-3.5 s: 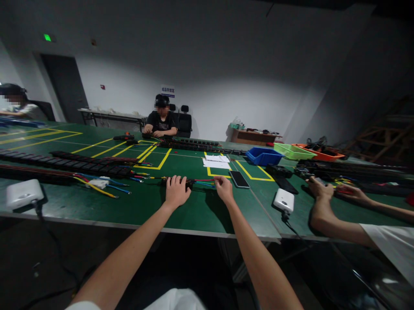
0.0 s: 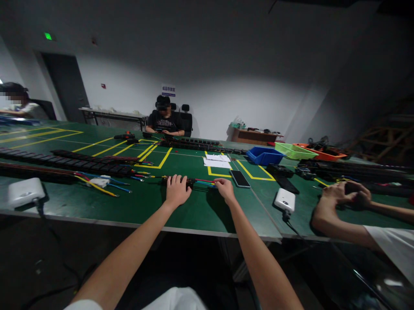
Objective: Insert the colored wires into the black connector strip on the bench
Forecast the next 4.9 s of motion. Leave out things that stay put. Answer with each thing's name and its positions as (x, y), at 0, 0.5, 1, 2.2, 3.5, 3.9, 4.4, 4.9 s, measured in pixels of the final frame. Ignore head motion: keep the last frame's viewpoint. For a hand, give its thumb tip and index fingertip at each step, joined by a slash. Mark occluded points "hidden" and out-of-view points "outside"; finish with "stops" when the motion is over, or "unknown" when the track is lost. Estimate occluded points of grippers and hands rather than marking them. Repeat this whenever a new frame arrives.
black connector strip with colored wires: (188, 183) (188, 183) (188, 183) (188, 182) (188, 179) (189, 174) (189, 166) (188, 165)
left hand: (189, 186)/(187, 178) (189, 186)/(187, 178) (188, 187)/(186, 177) (189, 187)/(187, 178) (189, 182)/(187, 174) (189, 177)/(189, 169) (189, 169)/(189, 164) (188, 168)/(188, 163)
right hand: (217, 183)/(213, 181) (217, 181)/(213, 181) (217, 181)/(214, 183) (217, 182)/(213, 184) (215, 182)/(213, 181) (213, 175)/(214, 176) (209, 166)/(208, 166) (209, 164)/(209, 165)

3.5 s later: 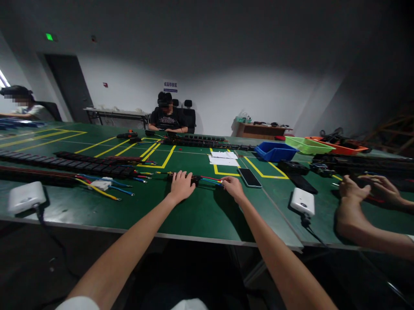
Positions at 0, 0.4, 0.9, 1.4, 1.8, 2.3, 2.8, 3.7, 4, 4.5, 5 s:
black connector strip with colored wires: (193, 179) (193, 174) (193, 165) stops
left hand: (194, 183)/(192, 174) (194, 177)/(193, 169) (193, 169)/(193, 162) stops
right hand: (222, 182)/(220, 181) (220, 174)/(220, 176) (215, 164)/(214, 165) stops

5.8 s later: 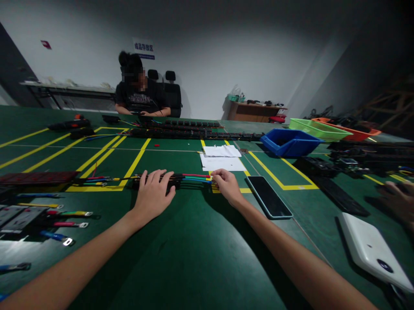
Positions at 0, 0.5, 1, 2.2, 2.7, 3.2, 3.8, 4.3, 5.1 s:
black connector strip with colored wires: (173, 180) (173, 180) (174, 181) hidden (155, 181) (161, 181) (168, 180) stops

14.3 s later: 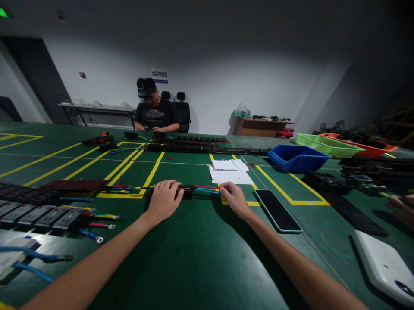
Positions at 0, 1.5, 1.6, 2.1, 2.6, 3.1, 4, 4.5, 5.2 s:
right hand: (220, 188)/(219, 189) (221, 189)/(219, 186) (221, 189)/(220, 187) (223, 191)/(220, 190) (221, 189)/(218, 192) (222, 189)/(217, 177) (215, 193)/(215, 174) (216, 193)/(214, 177) (226, 195)/(227, 182)

